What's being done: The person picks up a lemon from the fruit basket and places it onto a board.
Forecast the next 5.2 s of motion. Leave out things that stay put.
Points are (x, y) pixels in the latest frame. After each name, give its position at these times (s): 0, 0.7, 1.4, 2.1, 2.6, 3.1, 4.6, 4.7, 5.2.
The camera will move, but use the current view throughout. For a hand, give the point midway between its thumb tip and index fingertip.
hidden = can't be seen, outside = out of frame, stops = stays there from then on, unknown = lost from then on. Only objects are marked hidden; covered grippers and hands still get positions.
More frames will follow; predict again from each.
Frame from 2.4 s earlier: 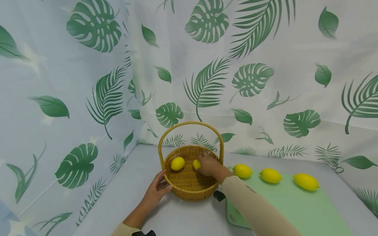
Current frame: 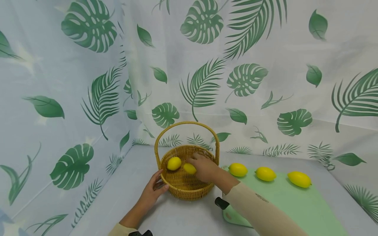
yellow lemon: (190, 168) (195, 170) (198, 171) (209, 173) (217, 175) (227, 174) (264, 186) (265, 187) (273, 192)
right hand: (197, 166) (202, 168) (204, 170) (214, 173) (222, 175) (231, 175) (266, 187) (267, 188) (276, 193)

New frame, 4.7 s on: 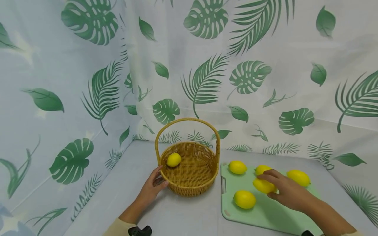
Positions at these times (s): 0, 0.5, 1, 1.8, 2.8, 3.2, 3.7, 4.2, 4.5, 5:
yellow lemon: (265, 186) (273, 190) (277, 197) (281, 203) (284, 206) (283, 204) (282, 207) (282, 205) (281, 202) (281, 209)
right hand: (267, 186) (276, 192) (279, 199) (283, 206) (287, 208) (287, 208) (285, 209) (283, 208) (282, 205) (282, 211)

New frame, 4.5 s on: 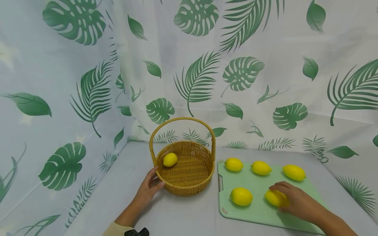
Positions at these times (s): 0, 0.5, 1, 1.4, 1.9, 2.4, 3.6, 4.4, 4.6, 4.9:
yellow lemon: (277, 198) (277, 205) (276, 202) (275, 200) (274, 201) (282, 206) (286, 207) stops
right hand: (279, 201) (278, 207) (275, 203) (273, 201) (269, 197) (277, 203) (251, 186) (221, 171) (216, 169) (207, 167)

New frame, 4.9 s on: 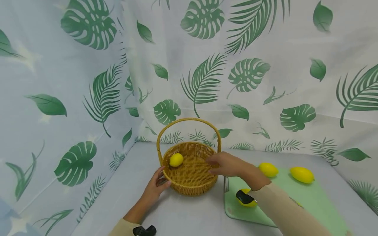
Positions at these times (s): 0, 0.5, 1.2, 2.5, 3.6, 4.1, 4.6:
right hand: (213, 167) (204, 163) (193, 161) (183, 158) (181, 160) (183, 163) (182, 165)

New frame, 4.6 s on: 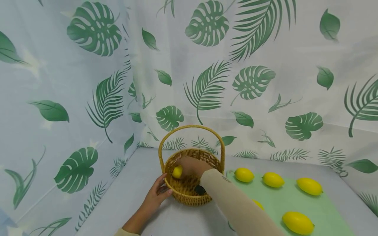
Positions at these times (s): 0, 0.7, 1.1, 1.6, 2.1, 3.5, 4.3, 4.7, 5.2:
yellow lemon: (178, 172) (184, 167) (188, 168) (195, 170) (208, 175) (259, 187) (286, 196) (298, 202) (319, 210)
right hand: (184, 172) (189, 168) (192, 168) (200, 171) (212, 176) (262, 189) (287, 198) (299, 205) (320, 212)

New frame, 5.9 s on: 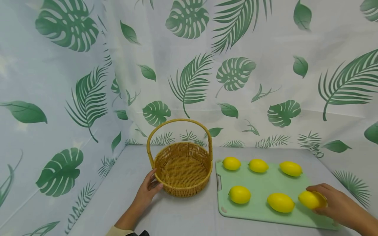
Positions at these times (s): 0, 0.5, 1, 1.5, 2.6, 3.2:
yellow lemon: (312, 200) (315, 203) (315, 203) (313, 202) (311, 200) (315, 208)
right hand: (314, 201) (316, 205) (314, 204) (312, 202) (308, 200) (313, 211)

